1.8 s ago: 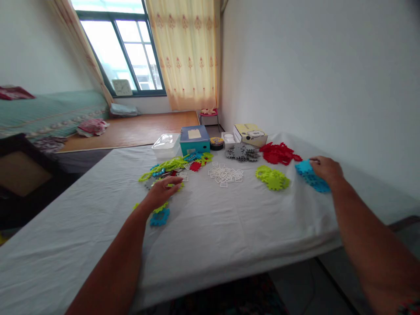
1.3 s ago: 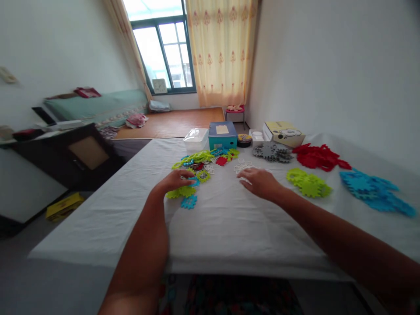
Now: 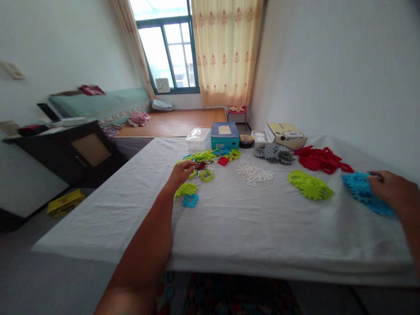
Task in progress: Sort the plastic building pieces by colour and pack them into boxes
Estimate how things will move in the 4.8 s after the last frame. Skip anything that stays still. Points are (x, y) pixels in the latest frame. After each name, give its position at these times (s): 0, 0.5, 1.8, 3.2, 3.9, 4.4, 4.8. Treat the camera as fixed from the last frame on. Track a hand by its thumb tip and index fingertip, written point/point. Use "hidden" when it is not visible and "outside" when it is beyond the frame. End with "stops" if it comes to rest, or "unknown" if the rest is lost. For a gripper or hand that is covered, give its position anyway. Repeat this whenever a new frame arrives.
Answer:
lime green square tile: hidden hidden (189, 190) (287, 168) hidden hidden hidden
lime green square tile: hidden hidden hidden (226, 189) (225, 190) (274, 167) hidden
left hand: (196, 168)/(198, 166) (205, 178)/(208, 174) (171, 157)/(172, 151) (189, 166)/(194, 164) (187, 170)/(193, 169) (202, 176)/(204, 175) (206, 195)/(209, 184)
right hand: (367, 177)/(368, 179) (252, 176)/(246, 171) (211, 197)/(207, 194) (292, 166)/(290, 164) (226, 197)/(224, 188) (270, 169)/(270, 161) (278, 171)/(279, 167)

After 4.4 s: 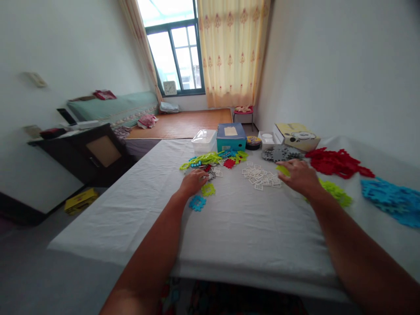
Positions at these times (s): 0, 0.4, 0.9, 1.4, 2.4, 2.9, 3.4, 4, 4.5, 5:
lime green square frame piece: (208, 190) (209, 189) (215, 187) (218, 187) (256, 176) hidden hidden hidden hidden hidden
left hand: (208, 179)/(209, 177) (211, 198)/(214, 186) (213, 193)/(219, 185) (219, 191)/(222, 184) (228, 190)/(231, 180) (218, 182)/(222, 177) (201, 180)/(206, 177) (191, 171)/(193, 167) (194, 168)/(192, 163) (198, 170)/(195, 164)
right hand: (279, 172)/(279, 163) (287, 174)/(289, 169) (251, 187)/(245, 187) (246, 191)/(239, 190) (262, 177)/(259, 171) (314, 178)/(308, 177) (262, 181)/(256, 180) (214, 162)/(214, 157) (201, 175)/(196, 168) (223, 157)/(223, 153)

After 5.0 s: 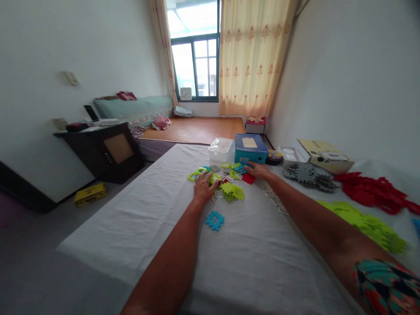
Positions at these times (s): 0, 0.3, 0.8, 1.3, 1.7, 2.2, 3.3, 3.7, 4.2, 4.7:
red square tile: (248, 179) (248, 179) (248, 179) (252, 195) (251, 199) stops
left hand: (216, 180)/(213, 173) (214, 177)/(213, 173) (200, 175)/(198, 171) (197, 171)/(201, 181) (204, 175)/(207, 178) stops
right hand: (243, 169)/(243, 164) (230, 178)/(222, 174) (219, 166)/(221, 165) (227, 172)/(223, 176) (239, 167)/(237, 172) (232, 184)/(234, 178) (306, 206)/(298, 192) (290, 194)/(283, 184) (256, 196)/(251, 191) (256, 198)/(254, 191)

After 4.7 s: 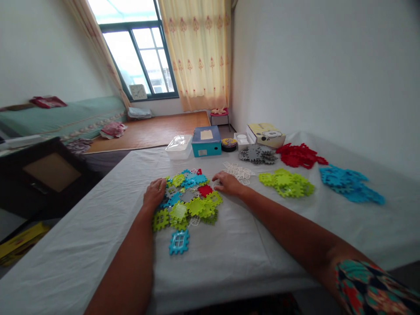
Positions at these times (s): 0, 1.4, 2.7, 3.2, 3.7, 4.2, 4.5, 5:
lime green building piece: hidden hidden hidden (215, 198) (225, 183) (281, 186) hidden hidden
left hand: (164, 181)/(167, 180) (166, 182)/(167, 180) (167, 183)/(169, 180) (161, 179)/(163, 178) (152, 181)/(158, 180) (167, 180)/(170, 177) (186, 235)/(189, 215) (202, 210)/(207, 203)

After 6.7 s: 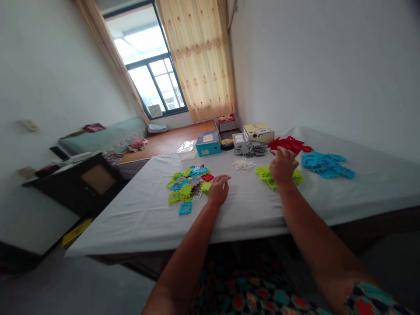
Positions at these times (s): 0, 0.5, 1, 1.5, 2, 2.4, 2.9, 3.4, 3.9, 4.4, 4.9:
lime green building piece: (186, 191) (186, 191) (226, 186) hidden hidden hidden hidden hidden hidden hidden hidden
lime green square tile: (206, 186) (206, 186) (206, 186) (210, 188) (218, 183) (273, 158) hidden hidden hidden hidden hidden
lime green square frame piece: hidden hidden hidden hidden hidden hidden (175, 199) (174, 195) (244, 167) hidden hidden
left hand: (226, 184)/(232, 179) (190, 192)/(187, 187) (223, 187)/(222, 184) (210, 191)/(210, 187) (218, 191)/(216, 177) (193, 186)/(194, 179) (179, 201)/(175, 193) (179, 196)/(176, 189) (193, 183)/(193, 175) (170, 191)/(171, 190) (170, 181)/(173, 186)
right hand: (274, 161)/(271, 154) (242, 179)/(234, 179) (228, 189)/(222, 180) (276, 161)/(275, 157) (229, 180)/(224, 175) (272, 157)/(275, 151) (249, 163)/(247, 158) (218, 187)/(214, 184) (247, 166)/(245, 162) (265, 161)/(261, 154) (246, 168)/(240, 164)

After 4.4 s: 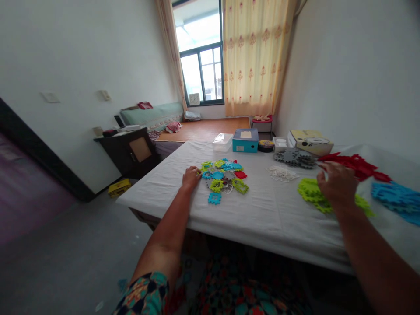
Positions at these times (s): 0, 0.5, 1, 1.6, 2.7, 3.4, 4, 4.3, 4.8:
lime green square frame piece: hidden (205, 167) (242, 176) (292, 170) hidden hidden hidden hidden hidden
lime green building piece: hidden hidden hidden hidden hidden (204, 167) (198, 169) (195, 166) (260, 180)
left hand: (201, 175)/(202, 174) (204, 165)/(205, 171) (231, 164)/(232, 168) (222, 175)/(224, 174) (232, 183)/(234, 178) (202, 168)/(203, 164) (201, 170)/(200, 169) (197, 166)/(198, 166) (258, 187)/(261, 186)
right hand: (320, 173)/(315, 164) (292, 175)/(285, 169) (250, 169)/(249, 162) (295, 169)/(293, 165) (281, 177)/(278, 171) (274, 176)/(270, 175) (264, 185)/(260, 185) (264, 185)/(259, 184) (264, 177)/(259, 174)

